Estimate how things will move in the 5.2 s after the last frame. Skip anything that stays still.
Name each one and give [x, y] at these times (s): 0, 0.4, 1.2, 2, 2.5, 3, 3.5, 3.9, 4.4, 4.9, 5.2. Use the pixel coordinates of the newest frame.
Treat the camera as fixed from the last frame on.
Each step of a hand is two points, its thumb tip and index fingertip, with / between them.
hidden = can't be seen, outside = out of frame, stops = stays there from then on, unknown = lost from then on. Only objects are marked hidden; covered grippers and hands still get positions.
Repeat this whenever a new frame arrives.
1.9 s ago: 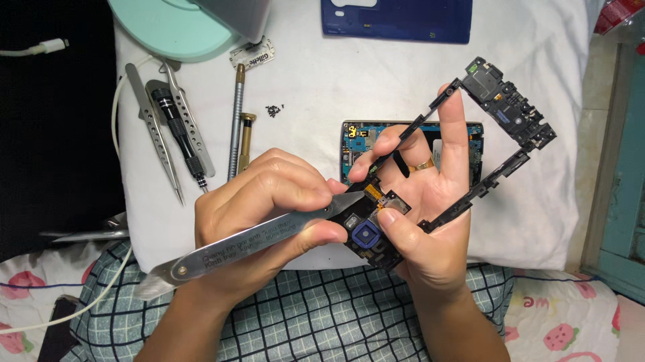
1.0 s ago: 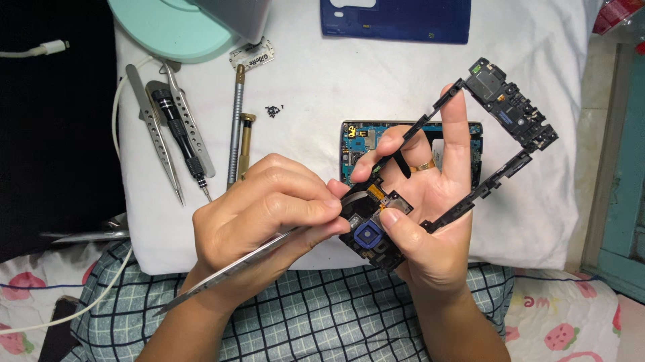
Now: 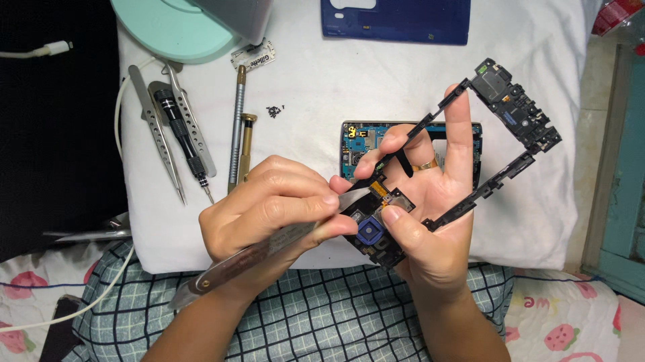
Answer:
flat metal pry tool: [268, 247] [263, 245] [264, 240] [271, 248] [259, 245] [260, 239] [246, 223] [286, 226] [309, 238] [308, 261] [297, 170]
black plastic phone midframe: [479, 193] [482, 192] [490, 199] [487, 201] [488, 201] [489, 202] [481, 213] [501, 190] [504, 175] [513, 175] [507, 184]
left hand: [357, 232]/[335, 210] [354, 229]/[335, 209] [356, 226]/[337, 209] [348, 220]/[346, 220] [355, 230]/[336, 213] [356, 232]/[335, 210] [357, 225]/[339, 191] [326, 230]/[310, 211] [292, 279]/[354, 213] [274, 271]/[348, 258] [295, 206]/[316, 175]
right hand: [388, 210]/[458, 99] [387, 210]/[458, 97] [386, 211]/[469, 100] [382, 211]/[465, 102] [382, 213]/[465, 102] [382, 214]/[463, 102] [372, 216]/[461, 106] [397, 200]/[483, 91] [407, 204]/[468, 79] [411, 201]/[476, 77] [402, 199]/[482, 83]

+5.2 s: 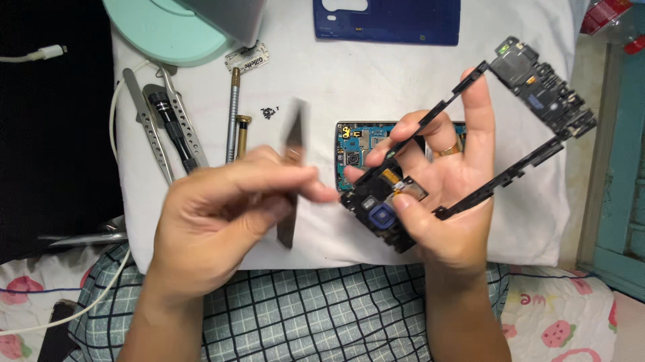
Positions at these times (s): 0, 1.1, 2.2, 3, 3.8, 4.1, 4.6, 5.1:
flat metal pry tool: [292, 171] [269, 192] [277, 223] [265, 213] [269, 208] [266, 212] [263, 214] [261, 205]
black plastic phone midframe: [499, 182] [490, 204] [497, 207] [492, 198] [497, 208] [490, 198] [486, 196] [490, 201]
left hand: [290, 206]/[311, 175] [300, 203]/[247, 185] [319, 227]/[284, 220] [311, 219]/[279, 213] [318, 216]/[281, 205] [314, 219]/[282, 213] [312, 224]/[282, 218] [307, 218]/[270, 196]
right hand: [396, 197]/[473, 83] [387, 203]/[487, 110] [391, 206]/[496, 112] [393, 206]/[480, 101] [395, 208]/[491, 111] [393, 206]/[476, 100] stops

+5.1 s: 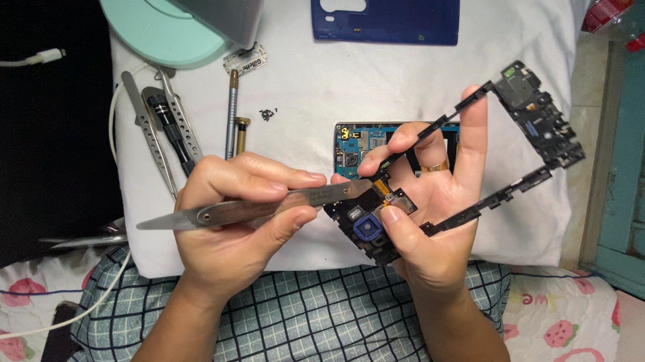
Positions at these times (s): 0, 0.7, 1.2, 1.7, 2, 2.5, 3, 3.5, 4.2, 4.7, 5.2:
flat metal pry tool: [260, 207] [285, 247] [283, 247] [283, 241] [267, 233] [254, 222] [260, 254] [267, 288] [294, 293] [269, 281] [246, 235]
black plastic phone midframe: [490, 202] [493, 208] [491, 207] [489, 201] [482, 197] [483, 204] [475, 213] [475, 219] [460, 239] [463, 233] [463, 233]
left hand: [306, 220]/[269, 198] [344, 253]/[305, 242] [343, 253]/[304, 239] [340, 249]/[309, 236] [328, 232]/[298, 230] [319, 219]/[291, 216] [329, 231]/[307, 231] [336, 236]/[323, 240] [341, 252]/[331, 251] [329, 237]/[320, 235] [315, 208]/[296, 218]
right hand: [388, 208]/[474, 102] [391, 210]/[484, 107] [388, 213]/[481, 110] [392, 211]/[476, 100] [384, 212]/[461, 101] [379, 213]/[464, 102] [370, 214]/[464, 111] [370, 214]/[472, 119] [354, 214]/[466, 135] [359, 218]/[468, 132] [359, 217]/[466, 131]

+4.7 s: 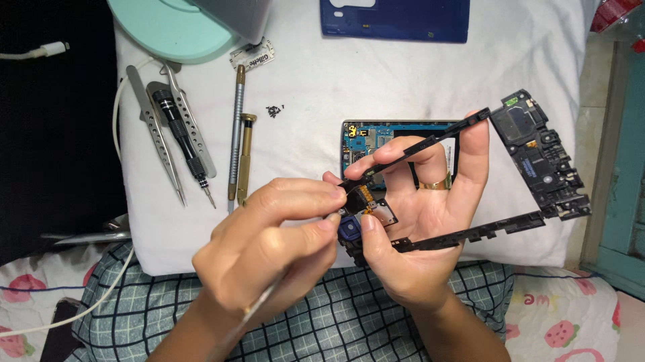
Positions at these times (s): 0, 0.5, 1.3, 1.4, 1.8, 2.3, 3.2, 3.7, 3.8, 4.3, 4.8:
flat metal pry tool: [277, 280] [254, 233] [244, 190] [244, 188] [260, 245] [277, 293] [247, 184] [261, 182] [264, 182] [270, 181] [273, 182]
black plastic phone midframe: [472, 232] [472, 232] [474, 216] [473, 216] [472, 226] [471, 235] [471, 206] [470, 196] [470, 195] [469, 191] [467, 190]
left hand: [337, 235]/[328, 233] [324, 206]/[304, 216] [307, 193]/[282, 189] [307, 192]/[282, 189] [328, 215]/[309, 224] [340, 237]/[322, 246] [311, 195]/[282, 191] [314, 194]/[286, 189] [314, 194]/[288, 191] [318, 194]/[290, 189] [316, 193]/[293, 187]
right hand: [366, 217]/[478, 131] [366, 215]/[475, 129] [369, 225]/[458, 114] [370, 224]/[459, 113] [369, 216]/[471, 123] [365, 215]/[480, 134] [372, 225]/[452, 107] [380, 231]/[441, 108] [379, 231]/[439, 107] stops

